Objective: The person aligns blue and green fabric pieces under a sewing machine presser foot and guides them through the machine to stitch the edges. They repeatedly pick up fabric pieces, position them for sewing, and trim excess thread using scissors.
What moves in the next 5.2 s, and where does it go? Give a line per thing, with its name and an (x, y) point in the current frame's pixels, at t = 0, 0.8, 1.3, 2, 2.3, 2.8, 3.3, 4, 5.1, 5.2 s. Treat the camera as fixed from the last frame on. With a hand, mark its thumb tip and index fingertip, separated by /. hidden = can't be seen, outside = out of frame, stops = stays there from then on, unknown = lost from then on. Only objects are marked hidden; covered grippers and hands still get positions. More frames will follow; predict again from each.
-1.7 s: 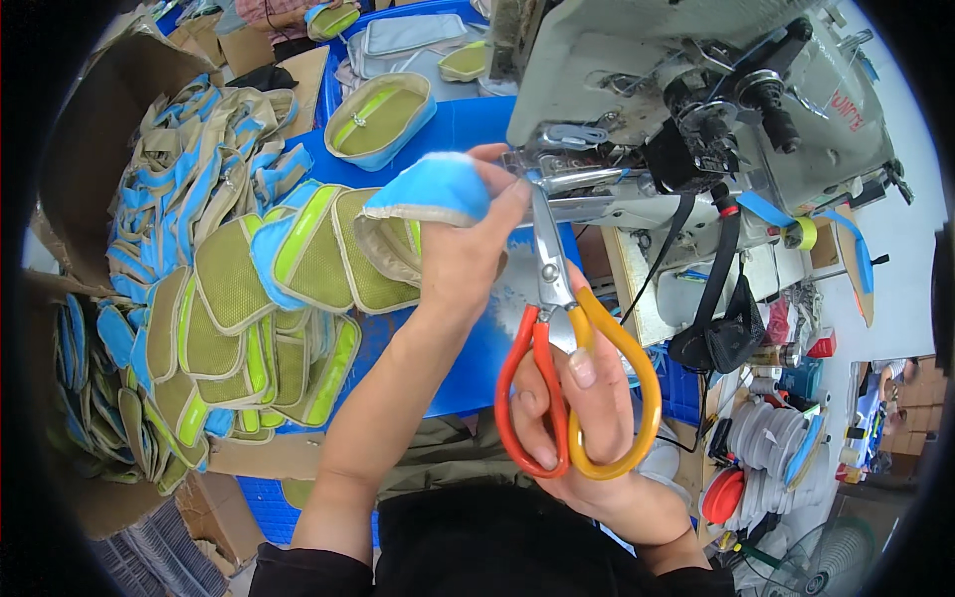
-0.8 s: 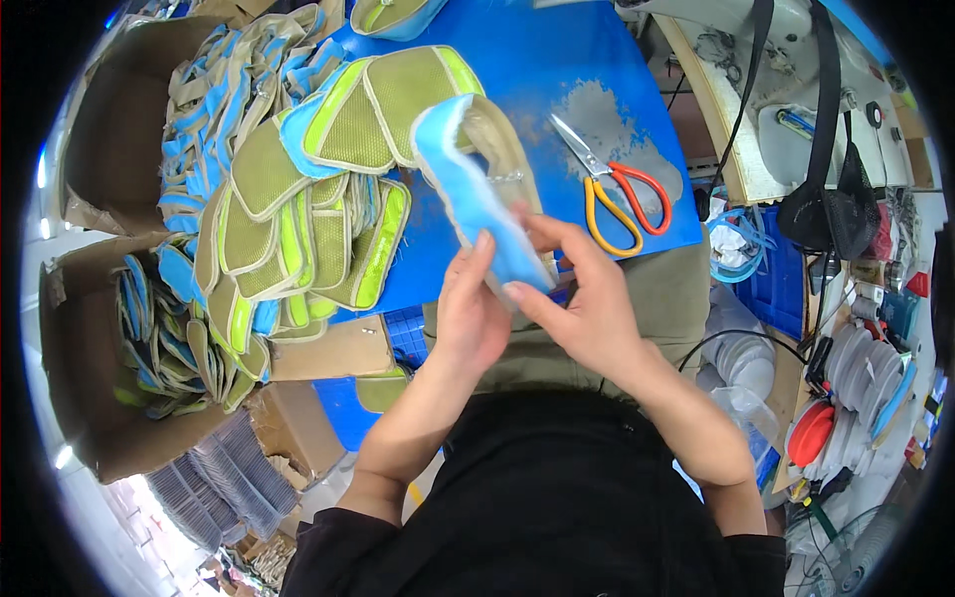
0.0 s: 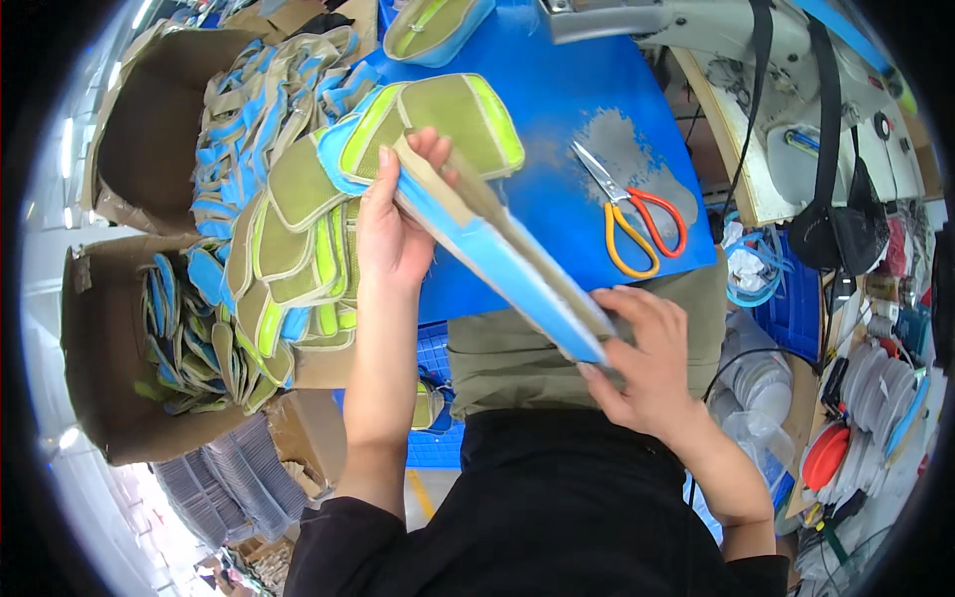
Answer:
blue and khaki zippered fabric loop: (504, 257) (526, 267) (527, 271) (504, 261) (499, 258) (514, 238) (539, 263) (539, 263) (547, 267) (547, 269)
left hand: (379, 152)/(411, 135) (467, 213)/(509, 184) (454, 228)/(493, 192) (452, 274)/(469, 260) (465, 275)/(428, 237) (487, 295)/(504, 261) (516, 286)/(520, 279) (524, 286)/(525, 262) (535, 289)/(542, 264) (540, 289)/(548, 267)
right hand: (595, 369)/(603, 356) (551, 310)/(559, 271) (558, 311)/(570, 270) (577, 299)/(554, 286) (551, 273)/(535, 247) (568, 294)/(536, 275) (575, 282)/(561, 261) (565, 260)/(576, 253) (581, 276)/(584, 267) (581, 277)/(585, 267)

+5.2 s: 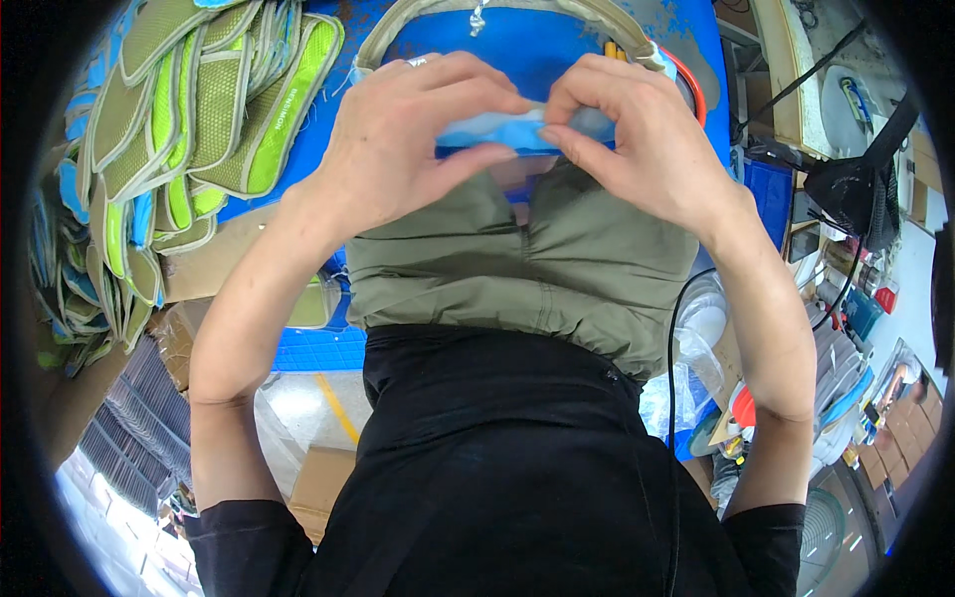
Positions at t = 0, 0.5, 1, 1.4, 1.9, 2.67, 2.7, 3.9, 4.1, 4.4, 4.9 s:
blue and khaki zippered fabric loop: (510, 110) (522, 113) (525, 102) (532, 91) (544, 140) (532, 151) (532, 149) (458, 124) (453, 97) (488, 105) (517, 120)
olive mesh panel with lime stripe: outside outside outside outside outside outside outside outside outside outside (556, 15)
left hand: (492, 142)/(514, 107) (487, 129)/(489, 115) (490, 116)/(484, 110) (483, 84)/(450, 88) (464, 85)/(431, 81) (472, 133)/(400, 136) (473, 128)/(395, 138) outside outside outside (549, 14)/outside
right hand: (565, 133)/(574, 119) (570, 128)/(577, 119) (571, 124)/(581, 111) (587, 110)/(606, 115) (621, 149)/(578, 123) (618, 159)/(612, 150) (619, 159)/(614, 151) (567, 164)/(576, 148) (546, 164)/(552, 142) (588, 222)/(589, 205) (675, 132)/(704, 93)

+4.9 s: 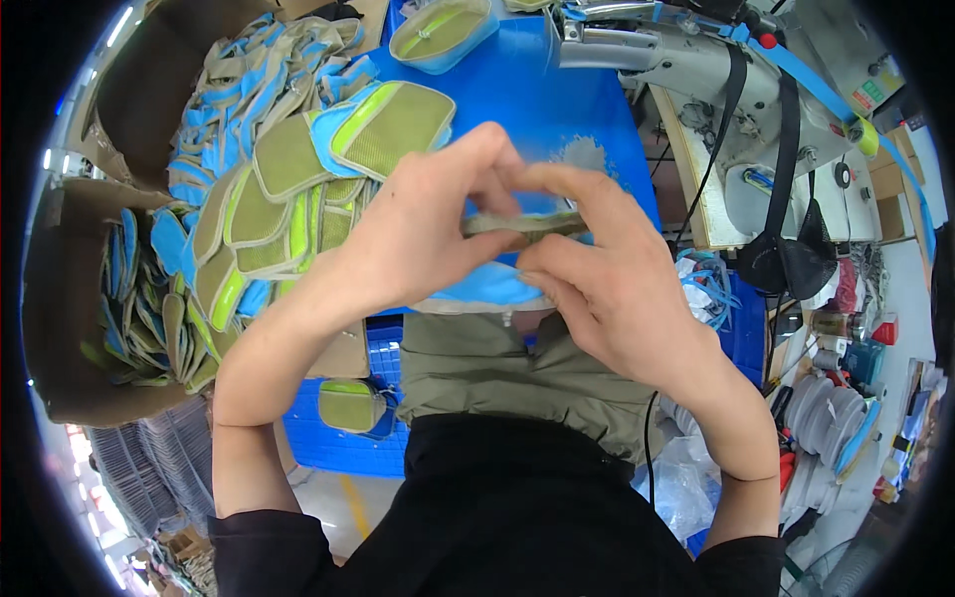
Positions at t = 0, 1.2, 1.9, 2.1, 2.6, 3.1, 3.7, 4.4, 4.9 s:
blue and khaki zippered fabric loop: (489, 284) (511, 277) (510, 276) (512, 279) (510, 286) (516, 272) (508, 209) (526, 82) (535, 66)
olive mesh panel with lime stripe: (519, 225) (526, 226) (520, 247) (516, 250) (509, 266) (523, 249) (465, 245) (576, 173) (562, 148)
left hand: (505, 240)/(511, 176) (504, 257)/(490, 256) (485, 244)/(461, 242) (481, 252)/(457, 257) (480, 268)/(452, 280) (477, 239)/(443, 250) (501, 131)/(450, 91) outside outside
right hand: (545, 279)/(542, 265) (554, 275)/(558, 264) (551, 274)/(557, 267) (550, 278)/(563, 275) (547, 287)/(576, 291) (563, 267)/(589, 268) (552, 196)/(531, 185) (572, 52)/(553, 55) (570, 37)/(556, 46)

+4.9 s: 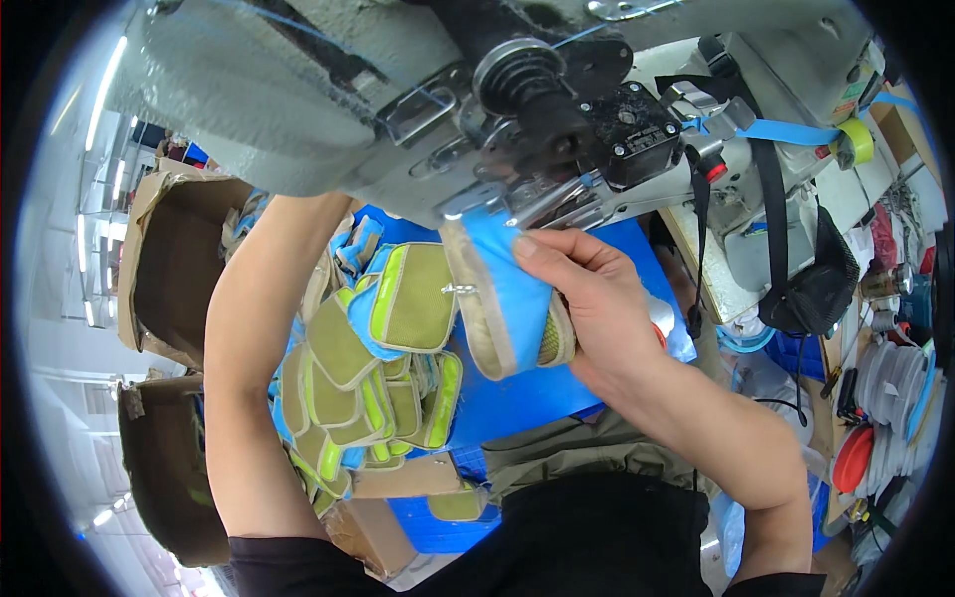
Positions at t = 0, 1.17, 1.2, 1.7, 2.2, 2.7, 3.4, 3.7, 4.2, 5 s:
blue and khaki zippered fabric loop: (503, 287) (504, 247) (503, 249) (517, 319) (525, 314) (527, 308) (525, 311) (525, 312) (523, 309) (518, 329)
olive mesh panel with lime stripe: (554, 331) (550, 282) (547, 283) (561, 323) (560, 306) (558, 300) (556, 292) (554, 284) (554, 277) (554, 296)
left hand: (467, 143)/(472, 116) (516, 282)/(510, 271) (513, 289)/(508, 281) (539, 393)/(553, 365) (576, 401)/(588, 379) (572, 401)/(584, 381) (576, 403)/(587, 385) (580, 401)/(589, 385) (430, 223)/(479, 219) (509, 294)/(519, 262)
right hand: (522, 246)/(516, 242) (550, 270)/(549, 251) (554, 279)/(555, 255) (582, 322)/(569, 298) (536, 263)/(535, 263) (518, 246)/(521, 256) (573, 365)/(572, 356) (568, 370)/(569, 374) (560, 370)/(567, 382) (540, 384)/(554, 401)

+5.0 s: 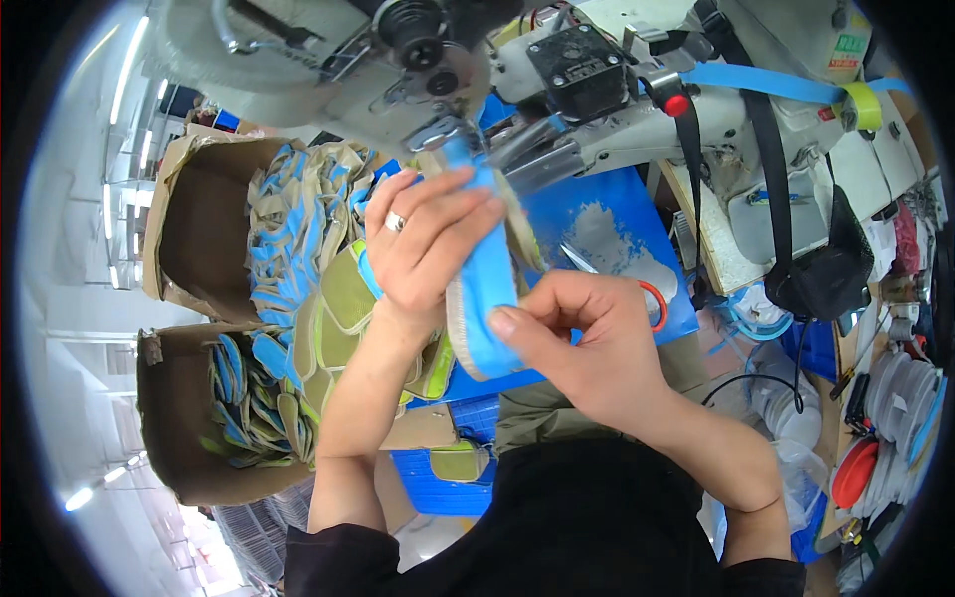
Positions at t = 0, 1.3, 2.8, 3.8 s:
blue and khaki zippered fabric loop: (485, 269) (489, 218) stops
left hand: (484, 238)/(490, 206) (509, 268)/(515, 239) (494, 223)/(498, 196) (494, 233)/(496, 209)
right hand: (499, 322)/(517, 343) (528, 262)/(529, 244) (510, 215)/(515, 195) (515, 222)/(519, 199)

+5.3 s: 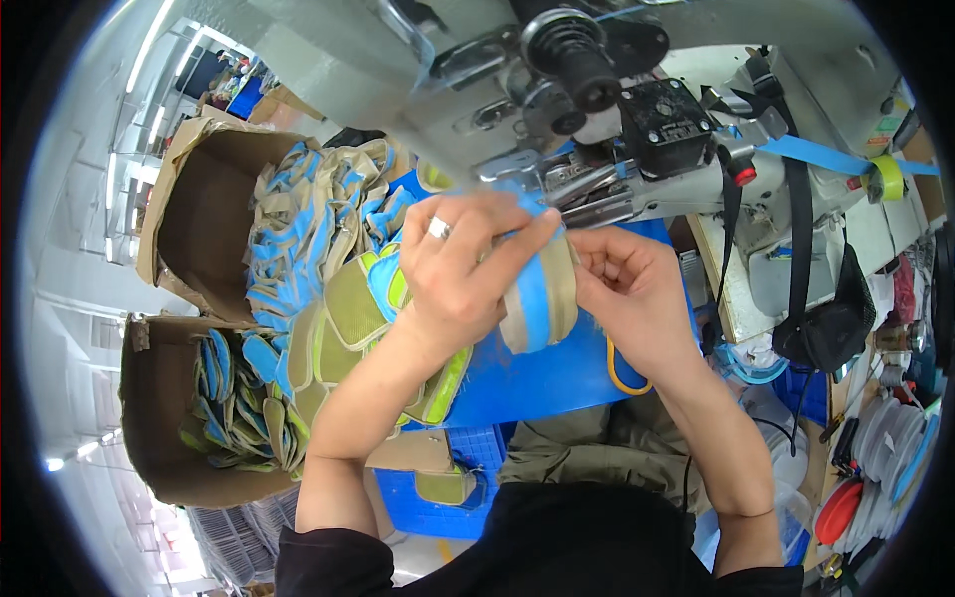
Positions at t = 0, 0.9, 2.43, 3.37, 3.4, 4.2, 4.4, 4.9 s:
blue and khaki zippered fabric loop: (534, 276) (525, 269) (480, 255) (525, 274) (525, 274) (518, 251) stops
left hand: (528, 258)/(545, 219) (540, 288)/(548, 244) (501, 216)/(517, 205) (522, 272)/(536, 238) (518, 265)/(533, 234) (510, 223)/(530, 214) (510, 219)/(520, 209) (547, 240)/(538, 213)
right hand: (564, 272)/(552, 246) (551, 277)/(545, 246) (554, 251)/(546, 227) (551, 253)/(550, 229) (549, 249)/(549, 225) (541, 260)/(556, 243) (541, 257)/(555, 244) (543, 264)/(551, 223)

